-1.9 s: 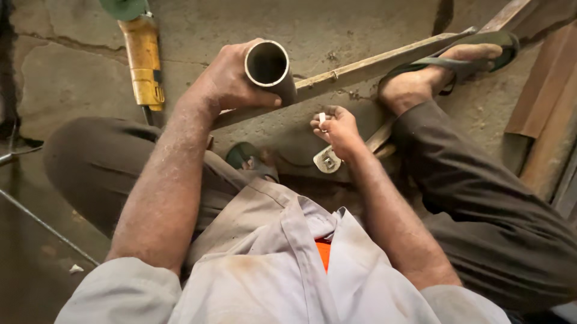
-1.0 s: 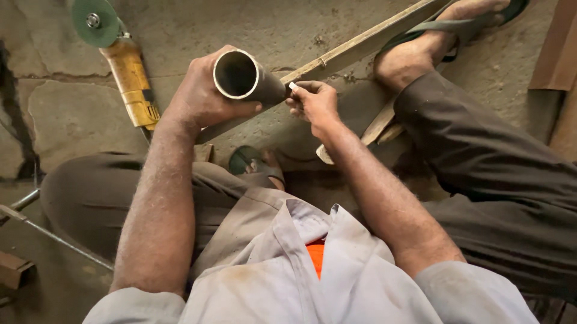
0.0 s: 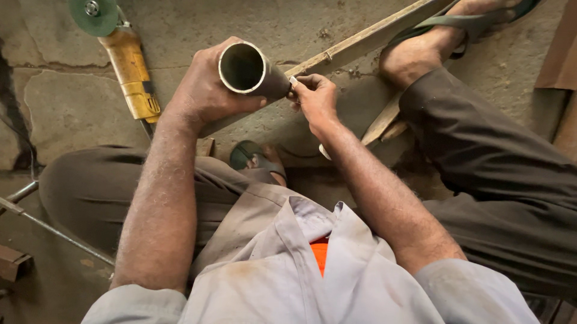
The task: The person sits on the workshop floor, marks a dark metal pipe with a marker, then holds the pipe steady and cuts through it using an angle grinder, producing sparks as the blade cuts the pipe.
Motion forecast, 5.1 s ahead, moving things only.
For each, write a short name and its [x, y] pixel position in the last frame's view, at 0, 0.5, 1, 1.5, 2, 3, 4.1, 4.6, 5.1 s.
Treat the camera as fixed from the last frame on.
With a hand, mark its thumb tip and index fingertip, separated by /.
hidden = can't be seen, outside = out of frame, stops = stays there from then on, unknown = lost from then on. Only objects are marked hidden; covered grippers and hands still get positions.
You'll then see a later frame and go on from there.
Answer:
dark metal pipe: [263, 76] [262, 80] [261, 82] [252, 85] [249, 85] [250, 83] [250, 83] [250, 84] [246, 86]
white chalk marker: [294, 81] [292, 83] [290, 84] [286, 84] [290, 77] [279, 78] stops
left hand: [262, 101]/[257, 61] [262, 106]/[256, 64] [260, 109]/[254, 68] [252, 109]/[245, 68] [249, 109]/[242, 70] [251, 110]/[245, 66] [250, 110]/[245, 68] [251, 111]/[245, 68] [247, 114]/[244, 67]
right hand: [294, 81]/[294, 82] [292, 83]/[291, 83] [291, 85]/[289, 83] [289, 85]/[289, 84] [291, 78]/[290, 76] [284, 77]/[283, 71] [284, 78]/[285, 73] stops

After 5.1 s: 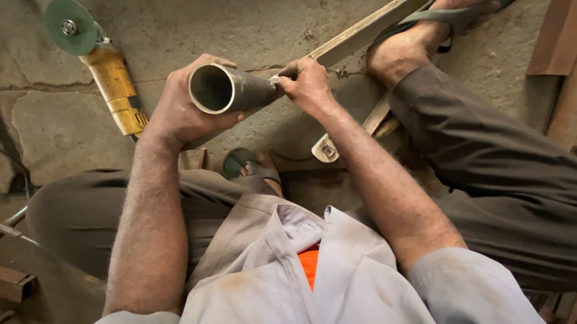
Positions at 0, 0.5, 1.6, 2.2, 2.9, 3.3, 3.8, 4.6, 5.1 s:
dark metal pipe: [238, 90] [240, 90] [292, 84] [298, 106] [304, 104] stops
white chalk marker: [275, 81] [274, 81] hidden hidden hidden hidden [322, 85] [293, 74] [292, 74]
left hand: [241, 118]/[234, 71] [242, 119]/[235, 70] [255, 131]/[260, 78] [315, 131]/[296, 104] [317, 125]/[295, 100] [310, 120]/[295, 98] [317, 122]/[295, 100] stops
right hand: [280, 80]/[280, 75] [277, 79]/[279, 75] [316, 76]/[295, 72] [305, 114]/[296, 100] [310, 116]/[310, 93] [308, 113]/[311, 88] [320, 90]/[322, 81] [297, 79]/[299, 73] [296, 80]/[299, 75]

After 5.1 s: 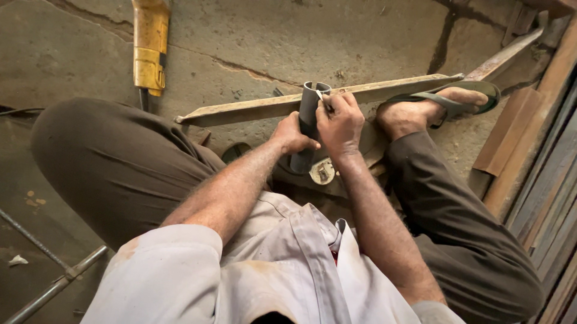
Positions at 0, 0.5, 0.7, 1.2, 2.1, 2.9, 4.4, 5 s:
white chalk marker: [320, 95] [320, 95] [318, 103] [316, 108] [325, 97] [324, 98] [318, 110] [328, 111]
right hand: [321, 102]/[325, 98] [321, 102]/[325, 100] [319, 109]/[323, 106] [318, 113]/[322, 110] [326, 102]/[330, 99] [326, 104]/[329, 103] [321, 115]/[325, 113] [329, 117]/[330, 107]

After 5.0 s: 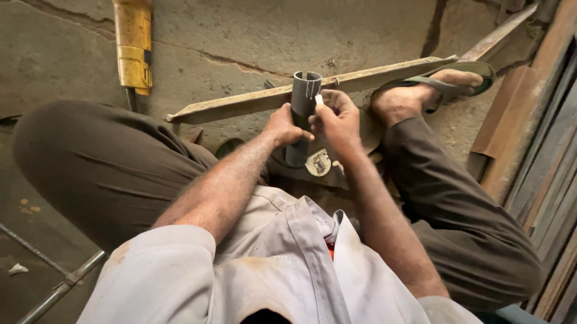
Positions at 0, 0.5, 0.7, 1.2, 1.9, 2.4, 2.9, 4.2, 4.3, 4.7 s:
dark metal pipe: [301, 115] [300, 116] [307, 113] [311, 115] [308, 121] [303, 128] [304, 131] [308, 120] stops
white chalk marker: [319, 100] [326, 124] [326, 123] hidden hidden hidden hidden [325, 148] [327, 147] hidden
white tape measure: [318, 163] [318, 163] [318, 163] [318, 163] [318, 163] [318, 163] [315, 167] [310, 159] [308, 158] [298, 152]
left hand: [312, 138]/[297, 114] [308, 138]/[295, 115] [309, 140]/[307, 112] [304, 138]/[309, 112] [298, 138]/[298, 117] [287, 149]/[292, 120] [285, 157]/[287, 128] [321, 148]/[306, 150] [318, 152]/[307, 147] [306, 141]/[300, 136]
right hand: [320, 106]/[321, 96] [323, 123]/[324, 113] [314, 129]/[316, 112] [303, 138]/[309, 117] [312, 122]/[312, 126] [302, 138]/[312, 137] [309, 169]/[322, 152] [310, 155]/[308, 145] [314, 154]/[311, 146] [337, 140]/[335, 132]

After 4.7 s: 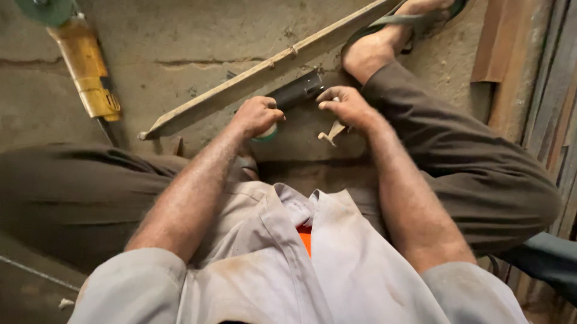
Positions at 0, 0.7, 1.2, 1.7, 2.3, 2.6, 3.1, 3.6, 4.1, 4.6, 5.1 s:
dark metal pipe: [283, 97] [283, 97] [283, 97] [283, 97] [283, 98] [290, 104] [312, 89] [303, 81] [278, 94] [275, 100] [272, 102]
white chalk marker: hidden hidden hidden hidden hidden hidden hidden [321, 95] [304, 111] hidden hidden
white tape measure: [265, 132] [272, 111] [270, 104] [270, 103] [256, 121] [249, 131] [246, 172] [235, 195] hidden hidden hidden
left hand: [284, 119]/[278, 115] [280, 104]/[275, 102] [276, 104]/[270, 100] [276, 104]/[270, 100] [269, 116]/[256, 103] [273, 116]/[266, 109] [297, 117]/[289, 87] [288, 120]/[278, 88] [264, 116]/[259, 103] [264, 125]/[255, 116] [257, 124]/[250, 116]
right hand: [315, 109]/[312, 101] [327, 85]/[328, 78] [321, 77]/[323, 72] [320, 76]/[322, 72] [284, 92]/[290, 112] [285, 99]/[297, 108] [323, 96]/[317, 92] [323, 75]/[308, 68] [291, 90]/[290, 96] [290, 102]/[293, 104] [289, 112]/[292, 114]

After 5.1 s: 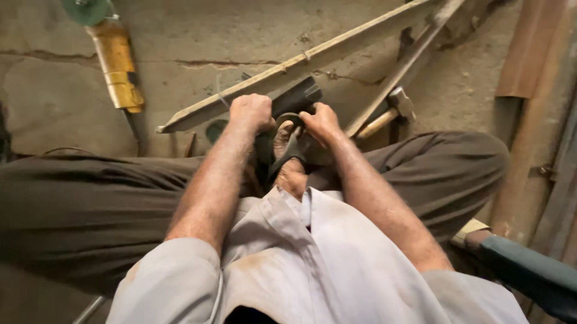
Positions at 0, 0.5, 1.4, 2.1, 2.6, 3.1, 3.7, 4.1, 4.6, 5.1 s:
white chalk marker: hidden hidden hidden [342, 90] [316, 95] [314, 94] [311, 93] [312, 93] stops
white tape measure: hidden [270, 123] [268, 132] [275, 132] [283, 120] [285, 118] stops
left hand: [268, 124]/[262, 116] [286, 118]/[273, 93] [271, 110]/[269, 107] [277, 111]/[275, 106] [280, 108]/[279, 103] [284, 111]/[282, 105] [285, 111]/[283, 104] [284, 108]/[284, 103] [286, 111]/[284, 104] [287, 112]/[284, 105]
right hand: [301, 115]/[304, 116] [290, 110]/[282, 103] [312, 80]/[318, 77] [341, 88]/[339, 77] [318, 93]/[324, 91] [315, 96]/[319, 91] [313, 99]/[317, 94] [314, 100]/[320, 96] stops

